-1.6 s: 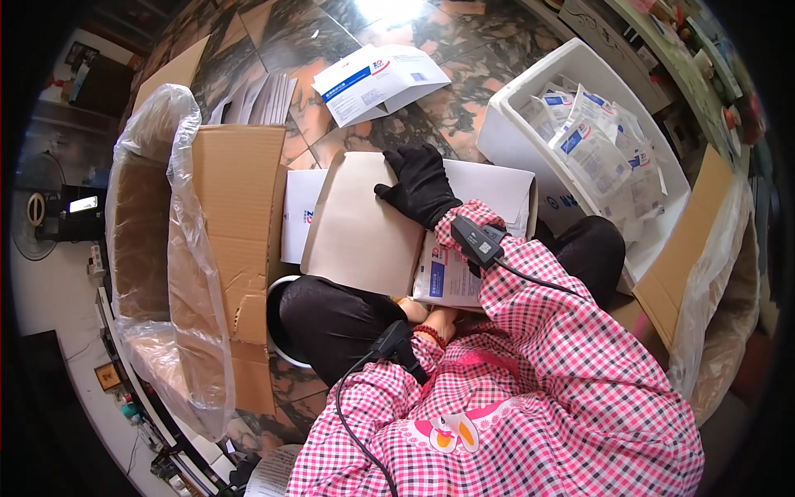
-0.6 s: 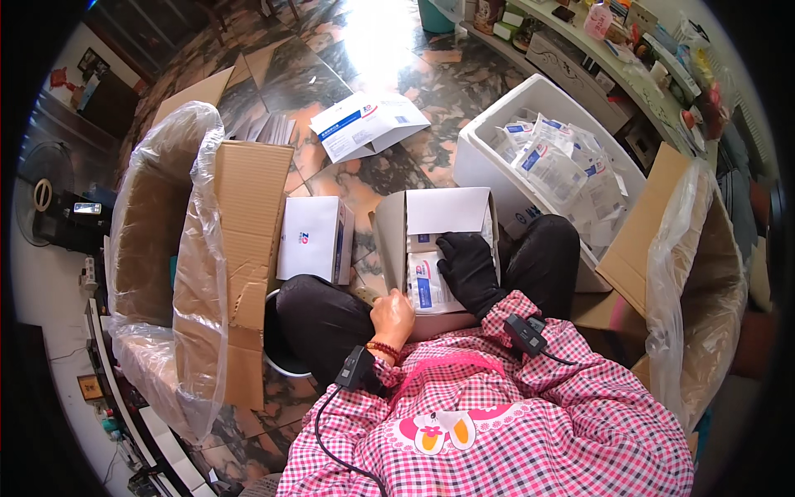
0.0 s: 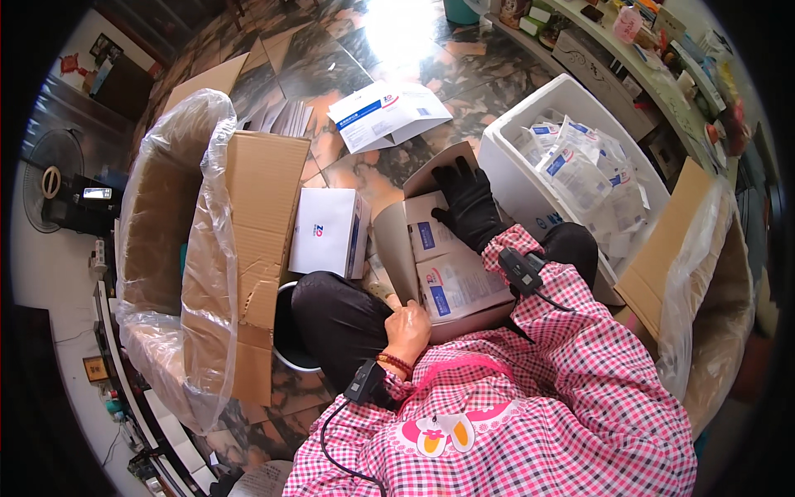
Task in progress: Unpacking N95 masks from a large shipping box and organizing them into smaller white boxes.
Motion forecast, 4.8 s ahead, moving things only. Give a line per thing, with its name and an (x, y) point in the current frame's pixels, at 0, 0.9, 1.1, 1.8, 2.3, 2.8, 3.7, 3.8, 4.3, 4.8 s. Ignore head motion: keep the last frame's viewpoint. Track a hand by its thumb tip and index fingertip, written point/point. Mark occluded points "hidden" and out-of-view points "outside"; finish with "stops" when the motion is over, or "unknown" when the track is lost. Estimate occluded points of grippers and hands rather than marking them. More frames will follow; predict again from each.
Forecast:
bunch of white mask pouches: (462, 285) (462, 285) (462, 285) (454, 288) (456, 288) (457, 289) (453, 303) (455, 301) (459, 304) (464, 298)
left hand: (423, 308)/(414, 315) (424, 185)/(423, 191) (422, 193)/(406, 194) (440, 286)/(418, 260) (433, 279)/(408, 258) (428, 272)/(415, 261) (433, 275)/(435, 270) (432, 271)/(434, 267) (439, 279)/(434, 270) (351, 304)/(349, 299)
right hand: (439, 209)/(439, 172) (465, 167)/(466, 169) (468, 168)/(472, 165) (461, 297)/(462, 255) (456, 302)/(455, 254) (458, 298)/(462, 249) (465, 284)/(467, 269) (466, 281)/(467, 261) (455, 290)/(457, 268) (456, 277)/(466, 263)

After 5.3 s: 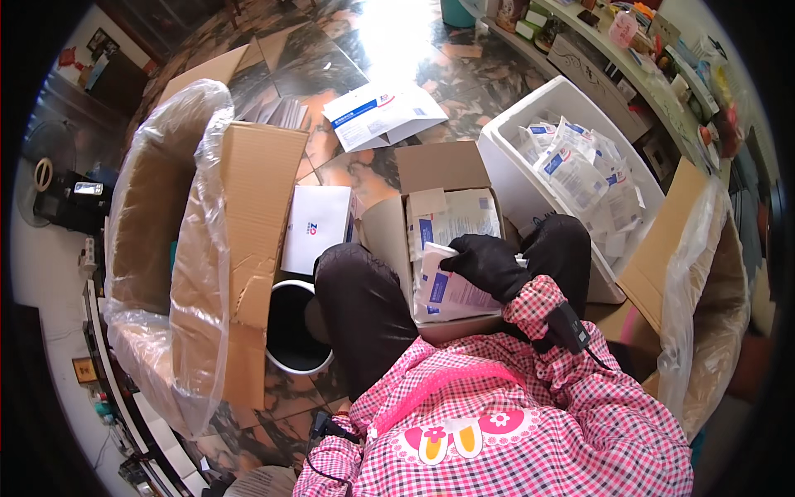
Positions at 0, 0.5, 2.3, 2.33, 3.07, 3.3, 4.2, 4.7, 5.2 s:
bunch of white mask pouches: (460, 286) (465, 292) (476, 308) (476, 308) (469, 305) (478, 313) (488, 309) (481, 314) (474, 286)
left hand: (354, 386)/(365, 384) (345, 374)/(356, 372) (461, 264)/(457, 271) (462, 263)/(456, 270) (454, 244)/(450, 253) (438, 243)/(435, 253) (451, 289)/(450, 281) (463, 289)/(475, 281) (433, 271)/(455, 259)
right hand: (444, 265)/(453, 253) (454, 277)/(463, 268) (467, 280)/(469, 267) (467, 281)/(469, 267) (466, 297)/(465, 294) (468, 323)/(474, 321) (477, 269)/(497, 269) (455, 275)/(475, 270) (508, 255)/(506, 251)

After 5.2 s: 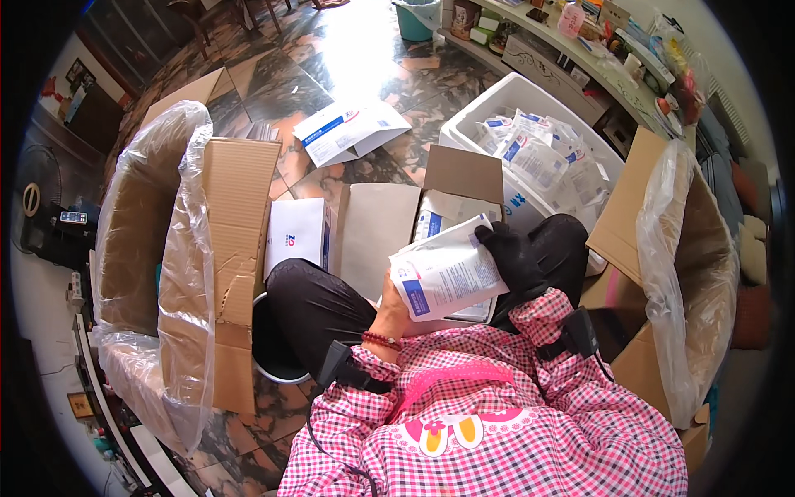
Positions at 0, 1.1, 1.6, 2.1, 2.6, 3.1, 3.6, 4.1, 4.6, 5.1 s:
bunch of white mask pouches: (447, 270) (483, 243) (468, 246) (450, 264) (476, 249) (513, 228) (554, 210) (552, 233) (507, 243) (557, 188)
teal N95 mask: hidden (416, 233) (432, 210) (425, 223) stops
left hand: (405, 258)/(425, 245) (435, 266)/(421, 248) (438, 273)/(437, 246) (408, 251)/(432, 248) (440, 272)/(433, 250) (418, 266)/(425, 272) (437, 302)/(428, 288) (461, 254)/(449, 245) (497, 274)/(481, 243) (423, 253)/(407, 234)
right hand: (476, 235)/(474, 234) (520, 212)/(513, 208) (505, 214)/(503, 212) (487, 236)/(481, 226) (513, 219)/(512, 206) (562, 196)/(554, 183) (595, 180)/(577, 178) (539, 224)/(527, 222) (539, 211)/(531, 207) (598, 181)/(586, 180)

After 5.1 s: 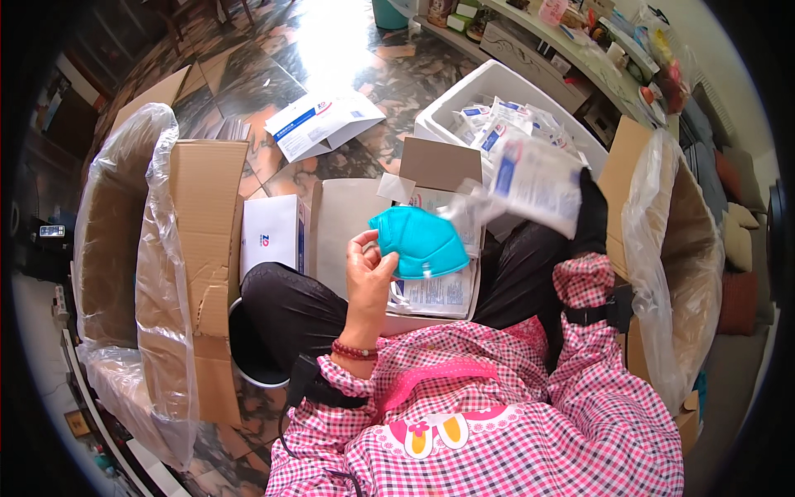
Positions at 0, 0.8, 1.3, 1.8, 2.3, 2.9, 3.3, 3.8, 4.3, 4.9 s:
bunch of white mask pouches: (537, 181) (544, 126) stops
white mask pouch: hidden (427, 211) (416, 223) (435, 230) (444, 274) (465, 270) (460, 273) (463, 267) (555, 163) (563, 182)
teal N95 mask: (420, 242) (449, 294) stops
teal N95 mask: hidden hidden hidden hidden hidden hidden hidden (420, 239) (410, 261) (416, 290)
left hand: (398, 253)/(381, 234) (417, 295)/(398, 291) (417, 300)/(396, 299) (413, 223)/(395, 209) (420, 229)/(420, 235) (397, 228)/(385, 227) (437, 262)/(440, 251) (398, 237)/(400, 233) (402, 254)/(386, 242) (419, 216)/(402, 196)
right hand: (579, 172)/(566, 171) (434, 220)/(434, 185) (420, 244)/(429, 219) (449, 228)/(448, 211) (428, 248)/(429, 244) (457, 226)/(473, 226) (449, 232)/(455, 227) (458, 222)/(466, 219) (575, 140)/(596, 132) (442, 220)/(447, 182)

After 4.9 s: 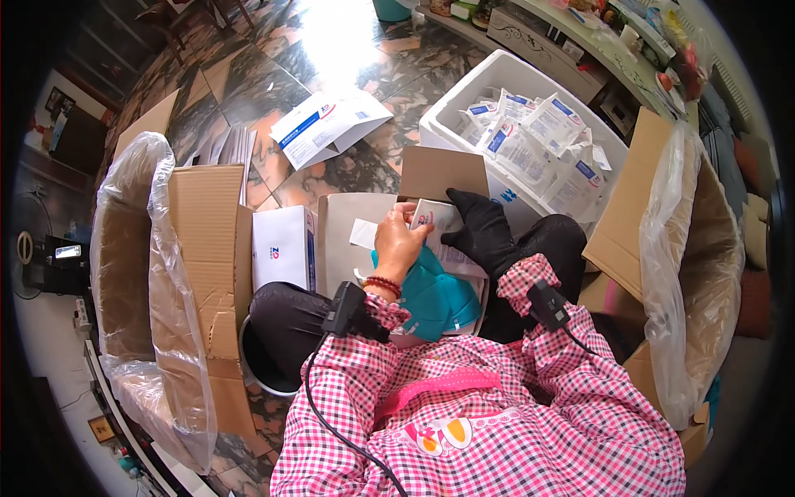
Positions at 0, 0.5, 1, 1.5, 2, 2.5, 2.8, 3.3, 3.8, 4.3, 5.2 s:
white mask pouch: (445, 232) (441, 241) (431, 292) (463, 297) (462, 304) (506, 219) (507, 156) stops
teal N95 mask: (401, 276) (401, 276) (401, 276) (401, 276) (401, 276) (401, 276) (401, 276) (401, 276) (397, 290) (376, 286) (389, 338)
teal N95 mask: (457, 304) (457, 304) (457, 304) (457, 304) (457, 304) (457, 304) (457, 304) (442, 315) (335, 384) (400, 296) (407, 319)
teal N95 mask: (426, 294) (426, 294) (426, 294) (426, 294) (426, 294) (426, 294) (428, 302) (432, 315) (336, 380) (404, 291) (412, 311)
teal N95 mask: hidden hidden hidden hidden hidden (341, 241) (401, 299) (430, 314) (333, 377) (403, 295) (413, 312)
left hand: (426, 227)/(408, 206) (428, 205)/(419, 210) (403, 205)/(396, 218) (432, 250)/(430, 239) (440, 270)/(440, 248) (302, 237)/(309, 230) (366, 289)/(368, 281) (413, 318)/(403, 304) (321, 370)/(327, 353) (390, 283)/(388, 276) (393, 274)/(381, 265)
right hand: (449, 231)/(453, 192) (436, 222)/(439, 207) (436, 253)/(438, 249) (465, 228)/(469, 224) (443, 252)/(438, 242) (521, 205)/(517, 197) (560, 169)/(565, 165) (457, 302)/(462, 276) (413, 270)/(420, 260) (418, 265)/(419, 241) (416, 304)/(414, 262)

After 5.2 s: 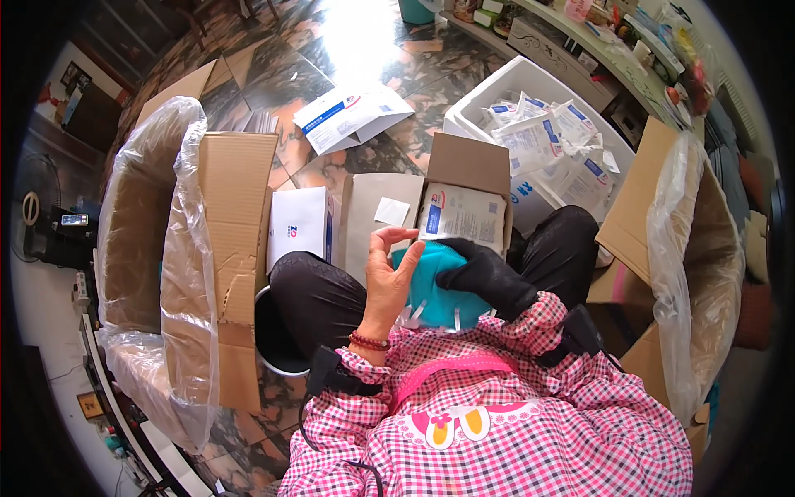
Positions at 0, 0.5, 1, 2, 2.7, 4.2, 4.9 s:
teal N95 mask: (437, 280) (441, 249) (449, 256) (508, 205) (494, 216) (500, 234) (568, 208)
teal N95 mask: (437, 283) (441, 254) (449, 261) (508, 209) (493, 220) (500, 239) (568, 212)
teal N95 mask: (437, 283) (441, 255) (449, 261) (508, 206) (498, 214) (504, 229) (567, 205)
teal N95 mask: (437, 286) (440, 258) (448, 265) (508, 204) (501, 210) (507, 224) (567, 202)
left hand: (421, 245)/(409, 237) (422, 235)/(413, 225) (439, 243)/(421, 223) (403, 257)/(407, 250) (451, 258)/(427, 182) (467, 250)/(448, 194) (381, 269)/(381, 271)
right hand: (440, 277)/(439, 239) (443, 262)/(467, 197) (449, 262)/(454, 230) (502, 199)/(493, 185) (497, 205)/(493, 177) (502, 211)/(500, 195) (573, 183)/(565, 167)

